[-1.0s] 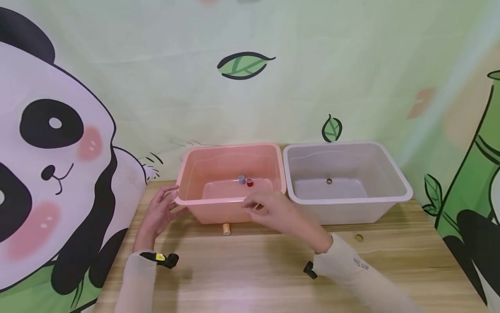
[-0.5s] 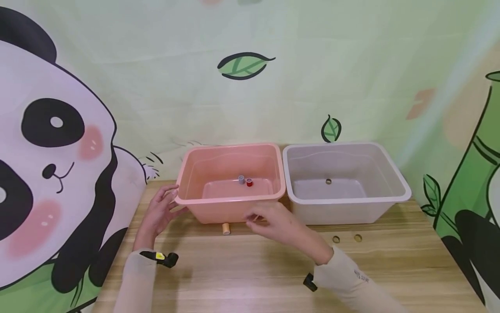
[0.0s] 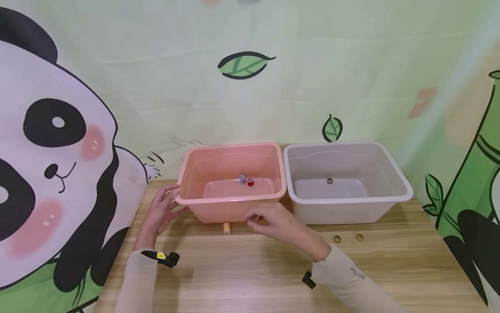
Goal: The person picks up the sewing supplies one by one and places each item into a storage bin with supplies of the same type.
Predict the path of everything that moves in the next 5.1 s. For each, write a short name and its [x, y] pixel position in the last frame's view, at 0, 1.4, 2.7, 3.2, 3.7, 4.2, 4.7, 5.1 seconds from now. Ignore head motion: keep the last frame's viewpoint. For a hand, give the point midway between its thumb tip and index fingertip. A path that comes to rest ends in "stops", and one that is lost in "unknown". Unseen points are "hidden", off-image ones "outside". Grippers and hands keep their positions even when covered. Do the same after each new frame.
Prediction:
orange thread spool: [227, 228] [227, 228] [221, 229] [212, 230] [211, 230] [218, 235] stops
right hand: [244, 217] [232, 224] [228, 223] [213, 226] [211, 228] [217, 232] stops

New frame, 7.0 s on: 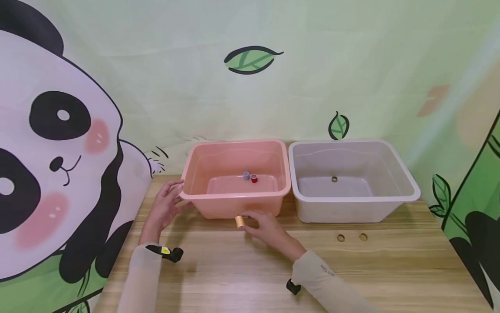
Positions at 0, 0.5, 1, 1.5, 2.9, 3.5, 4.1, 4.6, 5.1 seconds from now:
orange thread spool: [240, 222] [240, 220] [241, 219] [242, 215] [257, 205] [262, 201] [262, 200] [265, 197] [266, 192]
right hand: [239, 216] [239, 214] [239, 214] [241, 212] [253, 203] [260, 198] [259, 198] [262, 196] [263, 191]

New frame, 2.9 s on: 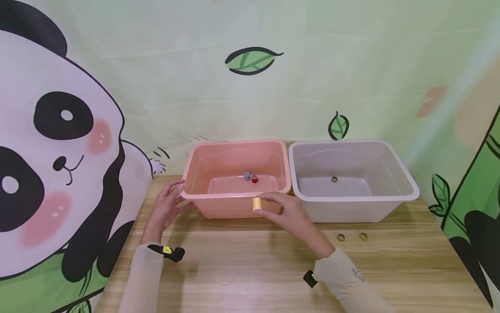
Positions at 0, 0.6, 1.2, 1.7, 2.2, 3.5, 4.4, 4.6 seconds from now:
orange thread spool: [257, 204] [262, 200] [263, 199] [265, 196] [266, 191] [260, 187] [262, 182] [261, 182]
right hand: [254, 202] [260, 198] [260, 197] [263, 195] [263, 191] [257, 186] [258, 182] [258, 182]

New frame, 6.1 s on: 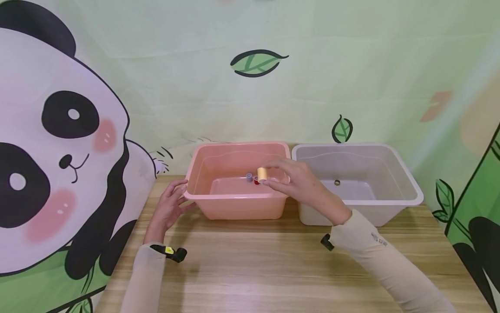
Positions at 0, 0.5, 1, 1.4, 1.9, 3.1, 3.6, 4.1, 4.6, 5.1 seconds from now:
orange thread spool: [262, 174] [262, 170] [263, 166] [261, 163] [259, 159] [257, 149] [257, 147] [257, 143] [256, 140] [254, 138]
right hand: [259, 175] [260, 171] [260, 167] [259, 164] [256, 159] [255, 151] [254, 149] [254, 146] [252, 143] [250, 142]

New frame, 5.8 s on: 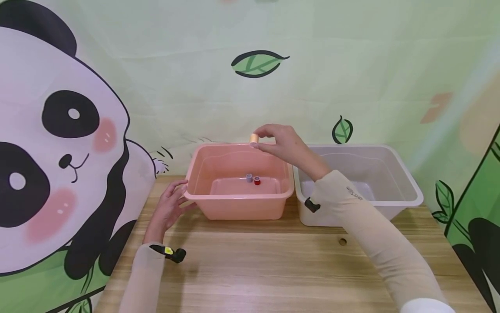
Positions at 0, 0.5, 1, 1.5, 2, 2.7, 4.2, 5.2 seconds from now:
orange thread spool: [254, 139] [255, 139] [256, 139] [258, 140] [259, 138] [262, 134] [270, 149] [262, 148]
right hand: [250, 143] [251, 143] [252, 143] [253, 143] [255, 142] [258, 138] [265, 151] [260, 150]

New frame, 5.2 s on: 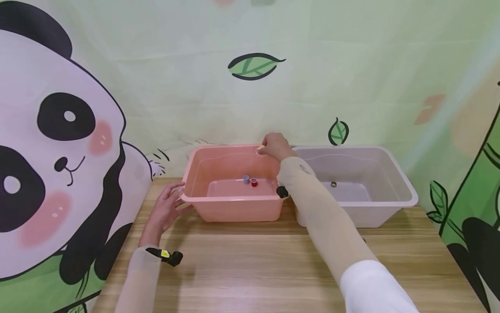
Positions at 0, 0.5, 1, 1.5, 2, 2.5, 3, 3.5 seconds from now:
orange thread spool: [259, 150] [259, 160] [259, 169] [259, 179] stops
right hand: [257, 151] [257, 152] [257, 152] [260, 149] [260, 149] [262, 148] [264, 151] [264, 164]

